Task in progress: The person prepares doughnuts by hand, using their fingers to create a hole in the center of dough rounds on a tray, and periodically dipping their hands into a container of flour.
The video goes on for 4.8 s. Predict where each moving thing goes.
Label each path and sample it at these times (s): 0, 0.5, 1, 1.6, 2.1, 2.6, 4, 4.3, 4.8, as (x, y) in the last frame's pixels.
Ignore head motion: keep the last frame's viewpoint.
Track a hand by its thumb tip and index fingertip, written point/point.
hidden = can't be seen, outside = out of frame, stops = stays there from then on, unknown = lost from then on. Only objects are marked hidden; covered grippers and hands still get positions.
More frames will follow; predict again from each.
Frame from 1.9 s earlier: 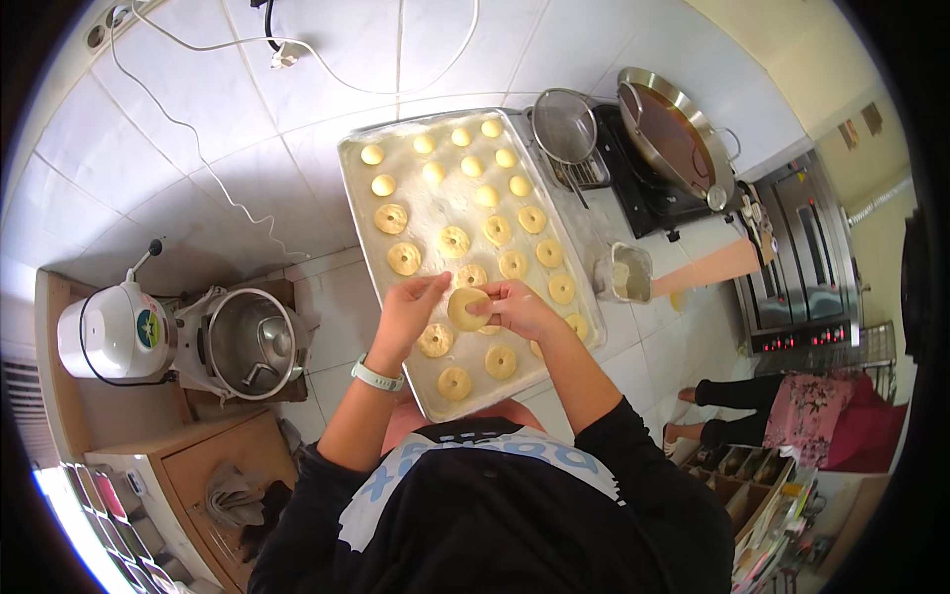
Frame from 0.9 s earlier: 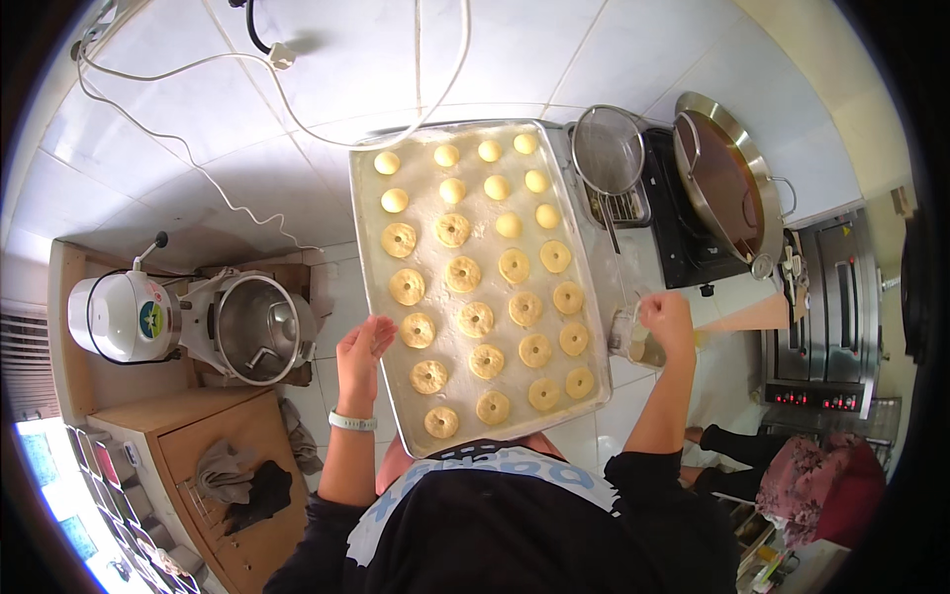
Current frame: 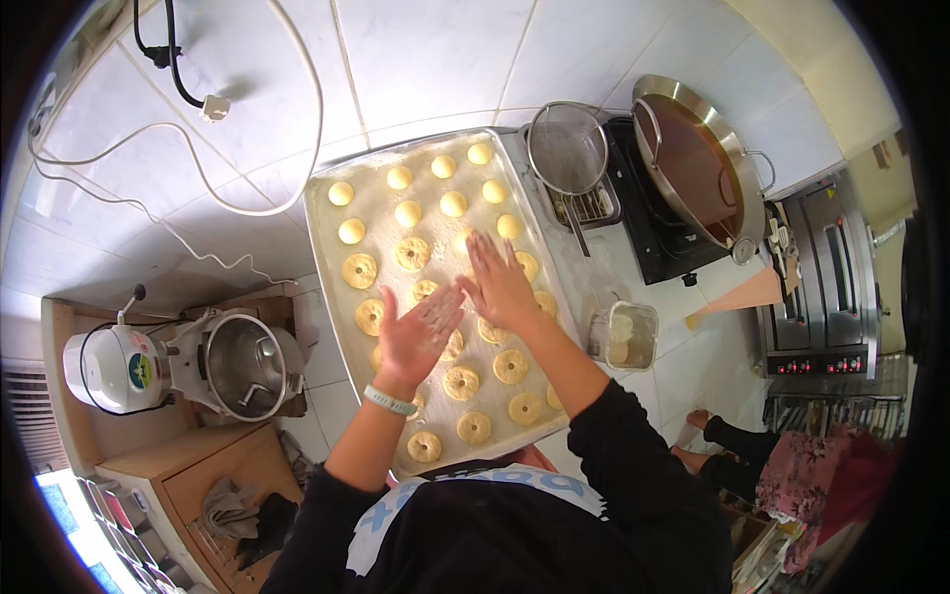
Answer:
doughnut dough piece: (465, 242) (465, 242) (465, 243) (446, 283) (389, 365) (377, 393) (399, 415) (404, 418) (397, 413)
left hand: (386, 287)/(452, 289) (345, 339)/(382, 326) (343, 352)/(367, 338) (385, 352)/(409, 345) (389, 356)/(404, 357) (383, 380)/(383, 360) (393, 380)/(407, 372) stops
right hand: (461, 278)/(472, 239) (449, 269)/(459, 231) (486, 252)/(476, 242) (443, 290)/(451, 278) (407, 381)/(413, 360) (400, 384)/(396, 359) (425, 401)/(422, 374) stops

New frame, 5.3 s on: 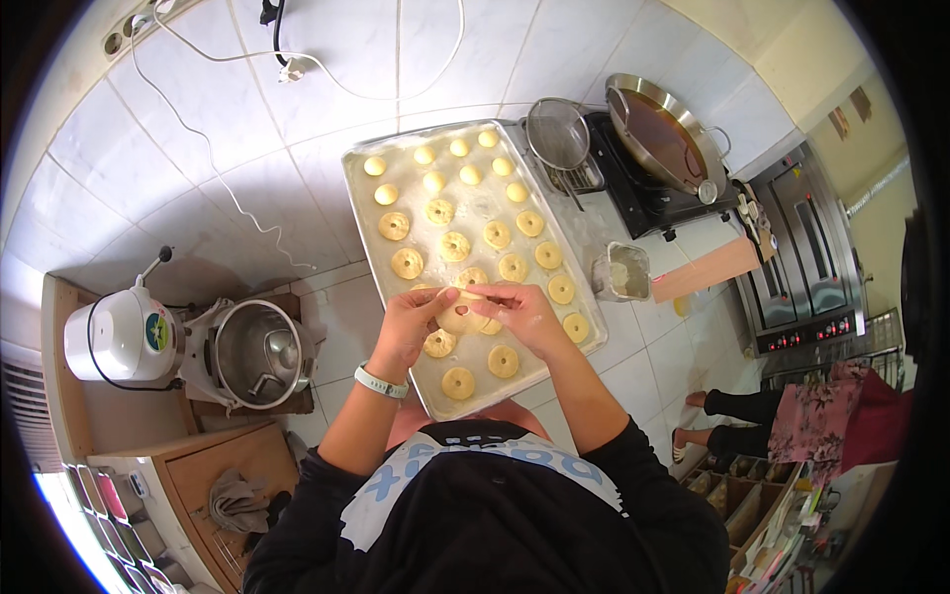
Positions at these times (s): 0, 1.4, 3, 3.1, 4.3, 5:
doughnut dough piece: (460, 310) (480, 292) (478, 203) stops
left hand: (455, 294)/(459, 300) (471, 273)/(477, 276) (436, 262)/(451, 263) (440, 261)/(457, 263) (414, 257)/(441, 256) (423, 267)/(446, 267)
right hand: (475, 308)/(469, 290) (483, 297)/(474, 284) (617, 282)/(617, 285) (617, 281)/(617, 285) (510, 208)/(511, 184) (512, 210)/(513, 200)

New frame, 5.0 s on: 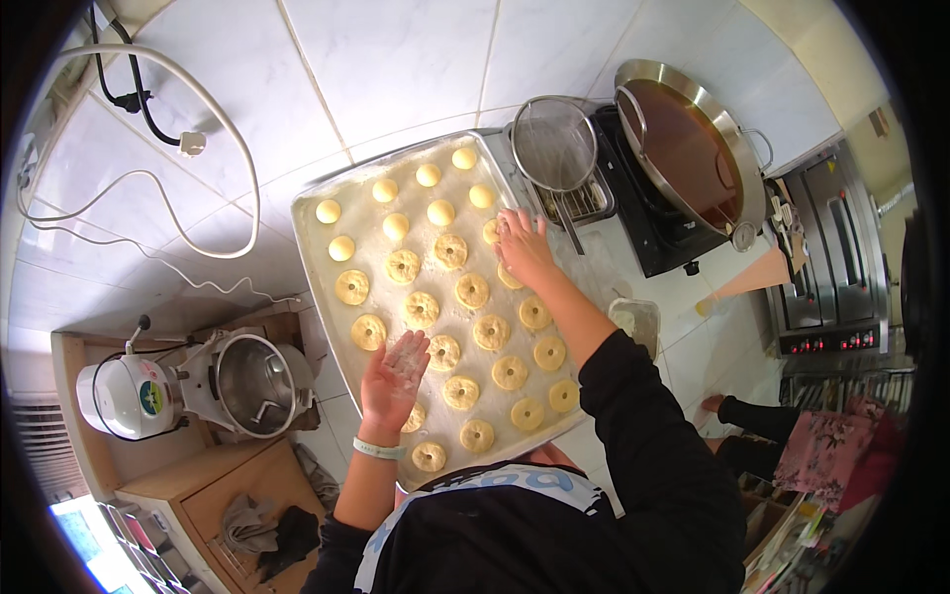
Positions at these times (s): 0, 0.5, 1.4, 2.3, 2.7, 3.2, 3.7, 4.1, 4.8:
doughnut dough piece: (496, 232) (419, 367) (376, 439) (394, 440) (400, 439) (409, 444) (424, 431) (426, 416) (488, 235)
left hand: (379, 345)/(410, 335) (418, 366)/(429, 361) (375, 418)/(383, 400) (392, 410)/(404, 400) (398, 401)/(412, 394) (402, 408)/(413, 404) (413, 403)/(425, 402) (427, 389)/(435, 392) (336, 377)/(344, 369)
right hand: (495, 245)/(497, 232) (427, 382)/(433, 357) (395, 428)/(393, 404) (414, 425)/(412, 403) (418, 424)/(413, 399) (420, 428)/(416, 401) (434, 420)/(430, 393) (438, 404)/(432, 375) (492, 231)/(489, 222)

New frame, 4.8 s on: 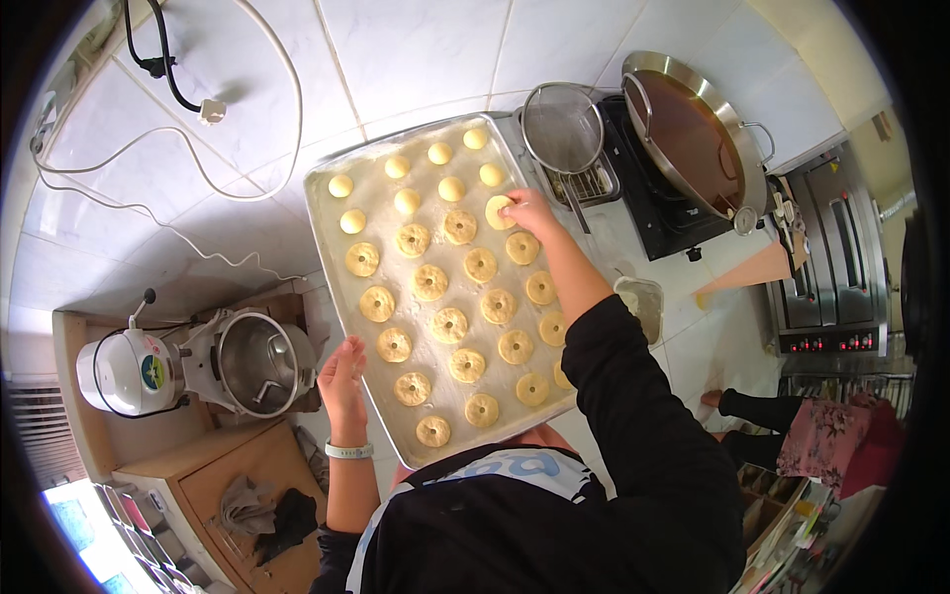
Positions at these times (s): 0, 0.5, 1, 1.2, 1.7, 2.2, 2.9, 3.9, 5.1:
doughnut dough ring: (479, 264) (479, 264) (479, 264) (479, 264) (479, 272) (453, 350) (431, 365) (435, 373) (482, 263)
left hand: (345, 346)/(353, 339) (361, 332)/(372, 326) (403, 323)/(414, 320) (415, 328)/(426, 325) (391, 343)/(400, 337) (433, 334)/(440, 323) (425, 344)/(436, 339) (435, 342)/(445, 342) (373, 329)/(405, 323)
right hand: (504, 209)/(501, 201) (638, 309)/(633, 304) (619, 304)/(623, 292) (523, 285)/(528, 265) (474, 275)/(475, 259) (454, 337)/(449, 315) (454, 353)/(449, 332) (450, 356)/(443, 329) (482, 261)/(480, 251)

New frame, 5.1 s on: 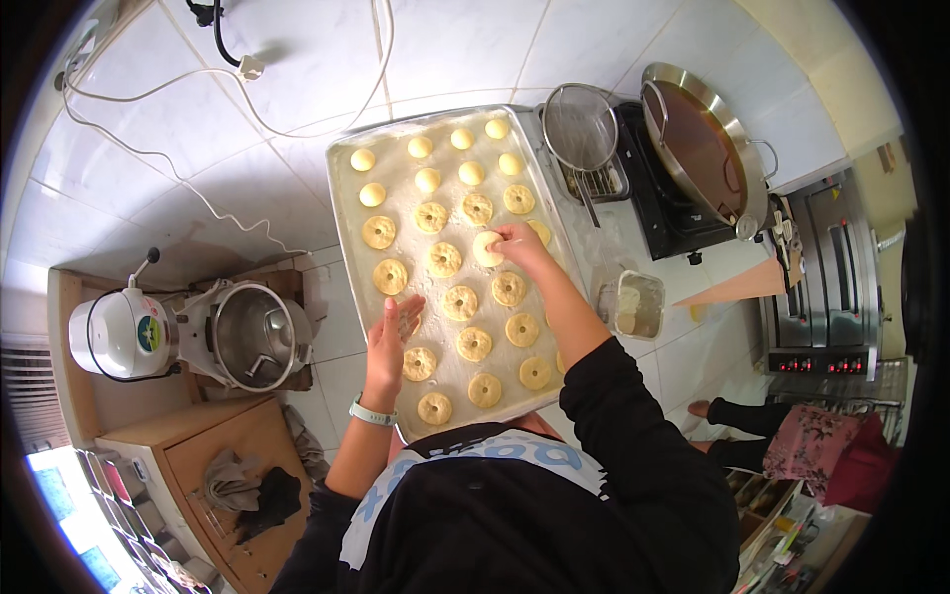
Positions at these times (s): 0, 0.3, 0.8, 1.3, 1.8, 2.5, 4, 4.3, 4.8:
doughnut dough piece: (509, 163) (509, 163) (509, 163) (509, 163) (509, 163) (499, 165) (427, 298) (429, 318) (432, 336)
left hand: (383, 301)/(412, 300) (368, 307)/(396, 307) (411, 286)/(439, 293) (414, 236)/(464, 240) (381, 277)/(414, 269) (381, 285)/(405, 277) (424, 295)/(441, 295) (426, 306)/(428, 289) (427, 308)/(437, 302)
right hand: (488, 247)/(486, 238) (592, 254)/(592, 245) (617, 301)/(620, 302) (488, 219)/(501, 188) (478, 192)/(488, 160) (513, 176)/(505, 164) (446, 317)/(444, 287) (451, 310)/(448, 284) (453, 323)/(449, 301)

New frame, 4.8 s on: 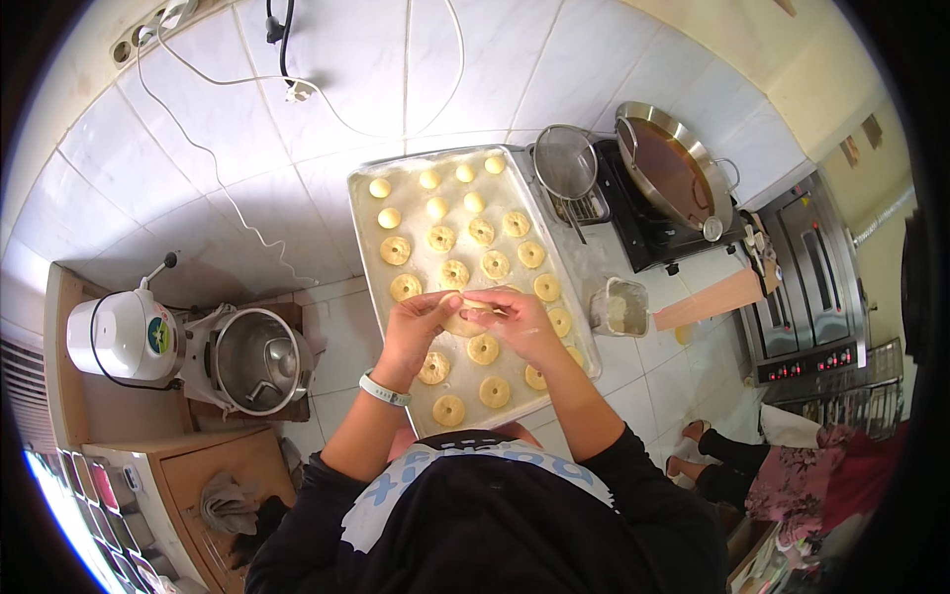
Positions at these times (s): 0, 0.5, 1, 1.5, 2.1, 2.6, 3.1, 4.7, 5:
doughnut dough piece: (463, 315) (468, 326) (476, 330) (479, 327) (485, 326) (498, 297) (504, 196) stops
left hand: (453, 300)/(459, 299) (462, 303)/(468, 305) (468, 306)/(474, 309) (471, 310)/(474, 317) (474, 306)/(478, 313) (475, 284)/(476, 284) (410, 309)/(418, 308) (366, 292)/(404, 284) (371, 309)/(398, 300)
right hand: (476, 313)/(471, 295) (480, 317)/(474, 300) (485, 315)/(478, 300) (487, 320)/(479, 303) (490, 318)/(485, 298) (496, 301)/(485, 288) (499, 202)/(496, 196) (457, 224)/(462, 197) (460, 225)/(463, 198)

